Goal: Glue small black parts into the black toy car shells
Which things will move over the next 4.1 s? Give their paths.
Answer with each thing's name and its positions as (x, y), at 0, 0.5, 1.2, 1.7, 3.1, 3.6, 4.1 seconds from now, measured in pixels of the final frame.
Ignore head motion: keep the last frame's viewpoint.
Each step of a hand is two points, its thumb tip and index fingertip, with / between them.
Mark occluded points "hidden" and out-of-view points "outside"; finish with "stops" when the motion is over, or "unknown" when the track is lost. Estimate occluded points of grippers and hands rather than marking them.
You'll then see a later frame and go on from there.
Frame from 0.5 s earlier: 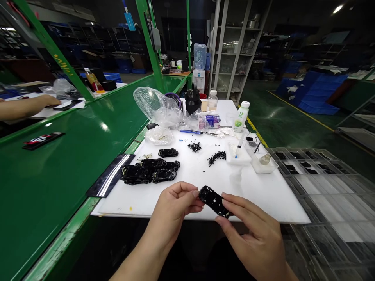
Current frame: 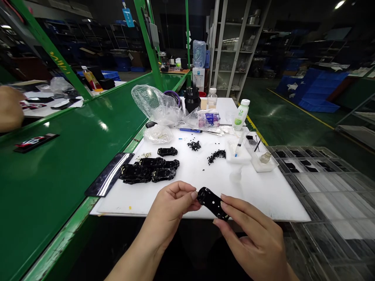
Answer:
black toy car shell: (213, 204) (212, 201) (210, 203) (212, 203) (192, 226) hidden hidden
left hand: (201, 192)/(195, 193) (199, 190)/(196, 189) (197, 191)/(193, 194) (198, 192)/(194, 192) (184, 230)/(194, 217) unknown
right hand: (225, 219)/(222, 207) (223, 216)/(220, 206) (221, 217)/(218, 207) (221, 216)/(218, 206) (210, 236)/(206, 224) unknown

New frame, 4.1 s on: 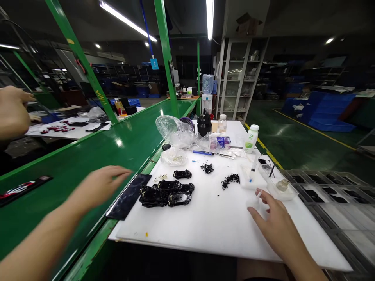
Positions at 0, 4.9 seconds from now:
left hand: (148, 174)/(148, 174) outside

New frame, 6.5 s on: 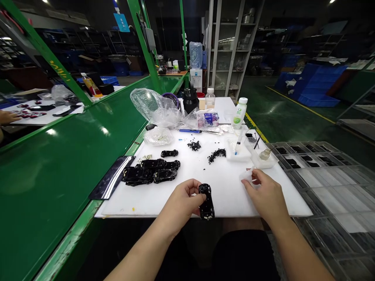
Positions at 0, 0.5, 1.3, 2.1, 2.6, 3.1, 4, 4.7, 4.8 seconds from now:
black toy car shell: (206, 201) (207, 201) (212, 199) (217, 201) (221, 202) (217, 205) (218, 207) (220, 205) (221, 205)
crumpled white tissue: (226, 129) (226, 129) (226, 129) (223, 116) (197, 161) (199, 213) (195, 218) (197, 214) (197, 214)
left hand: (207, 197)/(204, 194) (208, 196)/(205, 195) (181, 137)/(178, 138) (218, 108)/(215, 108) (183, 154)/(179, 159) (203, 192)/(205, 197) (203, 203)/(207, 208) (206, 197)/(206, 202) (207, 198)/(206, 203)
right hand: (245, 180)/(247, 171) (247, 192)/(250, 183) (219, 200)/(213, 198) unknown

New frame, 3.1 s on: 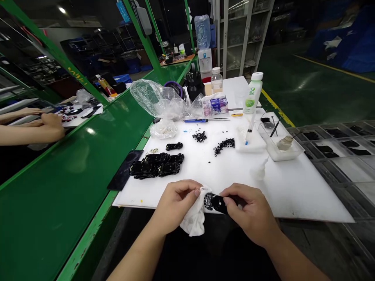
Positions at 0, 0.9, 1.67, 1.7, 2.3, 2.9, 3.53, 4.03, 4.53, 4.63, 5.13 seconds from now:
black toy car shell: (219, 204) (219, 206) (222, 204) (222, 204) (222, 205) (224, 199) (225, 198) (223, 195) (218, 194) (212, 194) (216, 193)
crumpled white tissue: (195, 214) (192, 217) (195, 213) (195, 213) (195, 217) (201, 214) (199, 199) (205, 94) (214, 116) stops
left hand: (202, 189)/(205, 194) (204, 200)/(207, 205) (206, 194)/(206, 199) (206, 195)/(207, 200) (208, 199)/(210, 203) (213, 191)/(212, 194) (196, 170)/(194, 172) (208, 79)/(209, 77) (176, 140)/(171, 144) (172, 148)/(172, 150) (207, 161)/(209, 164)
right hand: (225, 200)/(219, 202) (225, 201)/(216, 203) (227, 197)/(221, 199) (226, 197)/(221, 200) (226, 198)/(219, 200) (230, 195)/(223, 194) (232, 195)/(226, 194) (230, 192)/(223, 191) (223, 192)/(216, 190) (219, 191)/(211, 188) (225, 203)/(218, 189)

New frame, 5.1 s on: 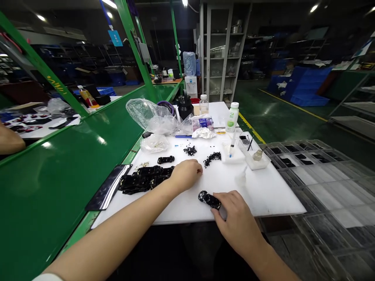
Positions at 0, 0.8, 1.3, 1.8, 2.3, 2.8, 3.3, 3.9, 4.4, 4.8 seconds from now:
black toy car shell: (210, 200) (203, 207) (198, 211) (198, 218) (200, 218) (199, 219) (197, 218) (198, 215) stops
tiny black plastic part: hidden (173, 202) (172, 205) (180, 210) (185, 209) (186, 209) hidden hidden hidden hidden
left hand: (200, 172)/(202, 175) (174, 201)/(173, 201) (172, 203)/(174, 205) (178, 205)/(181, 209) (184, 205)/(187, 212) (186, 205)/(188, 212) (186, 206)/(186, 211) (183, 204)/(186, 206) (187, 201)/(187, 208) (187, 202)/(188, 207)
right hand: (218, 208)/(212, 195) (212, 214)/(199, 199) (195, 210)/(193, 216) (194, 218)/(188, 212) (197, 219)/(190, 209) (195, 220)/(186, 210) (193, 220)/(184, 210) (194, 217)/(186, 208) (193, 215)/(188, 207) (191, 215)/(187, 207)

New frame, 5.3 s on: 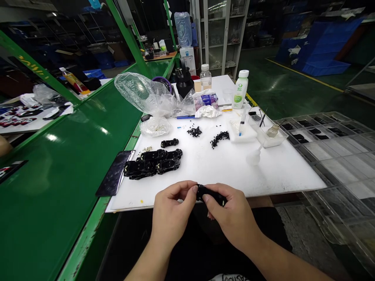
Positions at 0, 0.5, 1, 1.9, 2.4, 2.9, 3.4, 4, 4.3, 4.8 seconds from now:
black toy car shell: (210, 196) (210, 197) (212, 198) (205, 209) (216, 219) (219, 219) (213, 215) (214, 208) (225, 203) (230, 203)
thin metal applicator stick: (279, 125) (279, 125) (279, 125) (281, 122) (269, 145) (238, 205) (336, 135) (296, 113) stops
left hand: (198, 186)/(197, 186) (198, 186)/(197, 188) (200, 186)/(197, 183) (195, 187)/(189, 183) (203, 194)/(196, 192) (207, 195)/(199, 193) (202, 191)/(195, 190) (202, 187)/(195, 187) (208, 182)/(200, 182) (210, 183)/(205, 186)
right hand: (204, 196)/(198, 189) (205, 197)/(198, 190) (206, 199)/(199, 191) (285, 122)/(285, 120) unknown

